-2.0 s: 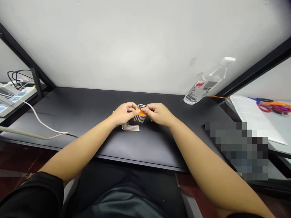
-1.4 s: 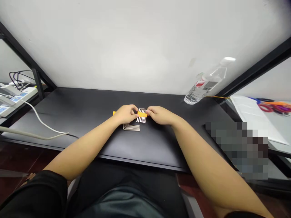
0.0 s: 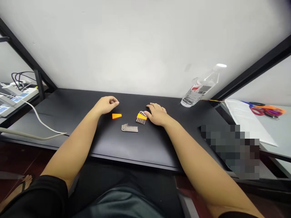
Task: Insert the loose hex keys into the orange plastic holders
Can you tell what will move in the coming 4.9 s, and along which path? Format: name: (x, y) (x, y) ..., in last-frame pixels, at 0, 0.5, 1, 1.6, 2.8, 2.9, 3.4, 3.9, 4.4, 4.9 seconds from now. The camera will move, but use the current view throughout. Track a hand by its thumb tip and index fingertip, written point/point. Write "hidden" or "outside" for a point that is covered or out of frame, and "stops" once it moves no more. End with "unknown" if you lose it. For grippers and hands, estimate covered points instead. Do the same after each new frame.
orange plastic hex key holder: (142, 117) (142, 117) (145, 116) (151, 113) stops
orange plastic hex key holder: (117, 116) (117, 116) (119, 115) (125, 114) (133, 110) stops
bunch of silver hex keys: (141, 120) (141, 120) (145, 120) (150, 110) stops
left hand: (118, 102)/(117, 103) (116, 102)/(114, 104) (119, 118)/(116, 115) (126, 117)/(128, 113) (137, 113)/(137, 112) (137, 113)/(137, 112) (137, 112)/(137, 111) (138, 110)/(137, 109) stops
right hand: (145, 111)/(146, 106) (147, 114)/(147, 108) (145, 116)/(141, 114) (133, 132)/(136, 127) (141, 109)/(144, 108) (141, 108)/(144, 108) (140, 107)/(143, 107) (139, 105)/(143, 107) stops

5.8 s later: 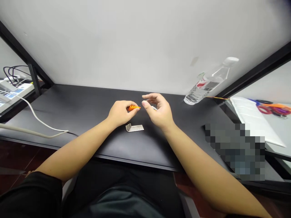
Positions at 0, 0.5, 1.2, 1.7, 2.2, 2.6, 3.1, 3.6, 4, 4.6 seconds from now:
orange plastic hex key holder: (133, 108) (128, 103) (133, 104) (133, 106) (134, 107) (134, 107) (134, 108) (132, 110) (132, 108) (132, 108)
silver hex key: (141, 107) (137, 98) (138, 97) (140, 101) (142, 107) (141, 109) hidden hidden hidden hidden
silver hex key: hidden hidden (139, 125) (150, 103) (153, 100) (144, 104) (143, 107) (140, 108) hidden hidden
left hand: (139, 109)/(138, 108) (134, 104)/(133, 103) (139, 105)/(137, 104) (140, 107)/(138, 106) (141, 108)/(139, 108) (142, 110)/(140, 109) (141, 110)/(139, 110) (139, 113)/(137, 113) (139, 111)/(137, 112) (139, 110)/(138, 110)
right hand: (143, 102)/(145, 98) (137, 135)/(136, 124) (141, 125)/(144, 127) (148, 106)/(146, 105) (149, 102)/(148, 102) (145, 104)/(145, 103) (146, 105)/(143, 106) (140, 112)/(140, 102) (136, 122)/(139, 117) (138, 134)/(142, 132)

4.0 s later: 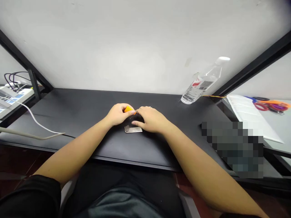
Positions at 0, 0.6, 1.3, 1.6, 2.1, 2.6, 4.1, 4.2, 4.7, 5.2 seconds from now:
silver hex key: hidden (134, 129) (139, 107) (137, 108) hidden hidden hidden hidden hidden hidden
silver hex key: hidden hidden (135, 129) (135, 129) (135, 129) (134, 130) (138, 108) (137, 109) hidden hidden
right hand: (133, 123)/(136, 118) (135, 135)/(139, 133) (140, 108)/(139, 108) (140, 107)/(137, 109) (132, 123)/(131, 114) (135, 136)/(138, 130) (139, 110)/(137, 110) (138, 110)/(135, 110) (135, 127)/(136, 120) (136, 136)/(139, 134)

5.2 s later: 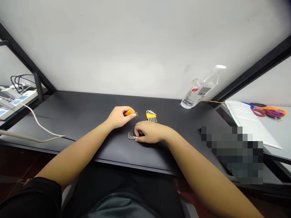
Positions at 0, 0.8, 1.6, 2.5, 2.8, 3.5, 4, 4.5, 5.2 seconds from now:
silver hex key: (136, 135) (137, 113) hidden hidden hidden hidden hidden hidden hidden
silver hex key: (136, 135) (136, 135) (136, 138) (139, 111) (139, 110) (131, 110) hidden hidden hidden
silver hex key: (134, 139) (134, 139) (134, 139) (134, 139) (134, 139) (134, 139) (137, 124) (141, 107) (138, 111)
left hand: (135, 115)/(134, 114) (137, 117)/(136, 116) (136, 115)/(135, 114) (137, 119)/(136, 118) (136, 118)/(134, 118) (132, 113)/(132, 113) (133, 113)/(133, 113) (136, 117)/(134, 117) (137, 120)/(135, 121)
right hand: (137, 139)/(140, 137) (139, 114)/(134, 113) (139, 141)/(139, 139) (142, 112)/(139, 110) (140, 114)/(137, 103) (135, 127)/(140, 126) (126, 140)/(132, 143) (142, 108)/(142, 105) (140, 111)/(138, 100)

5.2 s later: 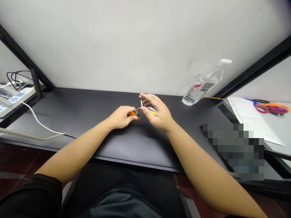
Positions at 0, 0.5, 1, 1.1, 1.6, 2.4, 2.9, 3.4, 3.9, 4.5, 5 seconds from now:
orange plastic hex key holder: (152, 113) (152, 113) (152, 113) (152, 113) (152, 113) (151, 113) (151, 113) (142, 121) (144, 124) (139, 118) (141, 115)
orange plastic hex key holder: (132, 114) (132, 113) (137, 118) (137, 118) (133, 125) (134, 128) (132, 121) stops
bunch of silver hex keys: (153, 116) (153, 116) (153, 116) (153, 116) (153, 116) (151, 116) (151, 116) (141, 124) (143, 127) (144, 119) (144, 108)
left hand: (137, 118)/(136, 118) (138, 117)/(135, 118) (139, 115)/(139, 117) (139, 111)/(139, 115) (134, 116)/(133, 119) (135, 117)/(131, 119) (135, 123)/(134, 117) (126, 111)/(127, 105) (143, 123)/(142, 114) (144, 121)/(141, 122) (144, 112)/(142, 116)
right hand: (142, 108)/(139, 96) (137, 111)/(138, 114) (137, 111)/(143, 119) (136, 111)/(144, 120) (136, 122)/(142, 127) (139, 116)/(146, 120) (149, 113)/(147, 109) (147, 113)/(143, 108) (147, 120)/(146, 120) (146, 117)/(147, 120) (148, 100)/(150, 108)

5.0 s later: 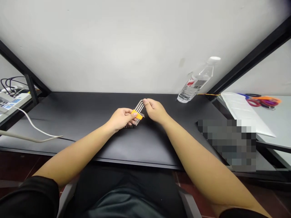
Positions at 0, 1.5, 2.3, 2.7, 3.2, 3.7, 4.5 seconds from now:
orange plastic hex key holder: (137, 115) (131, 111) (131, 111) (132, 112) (137, 126) (141, 138) (141, 137)
bunch of silver hex keys: (140, 108) (137, 118) (139, 119) (138, 121) (141, 116) (140, 118) (144, 118)
left hand: (139, 112)/(138, 115) (133, 110)/(132, 112) (132, 110)/(131, 111) (132, 111)/(132, 112) (138, 126)/(139, 127) (142, 136)/(142, 133) (127, 119)/(127, 110)
right hand: (143, 100)/(146, 108) (139, 107)/(136, 110) (141, 116)/(147, 121) (136, 113)/(146, 122) (143, 121)/(147, 118) (140, 121)/(142, 118) (147, 122)/(145, 117)

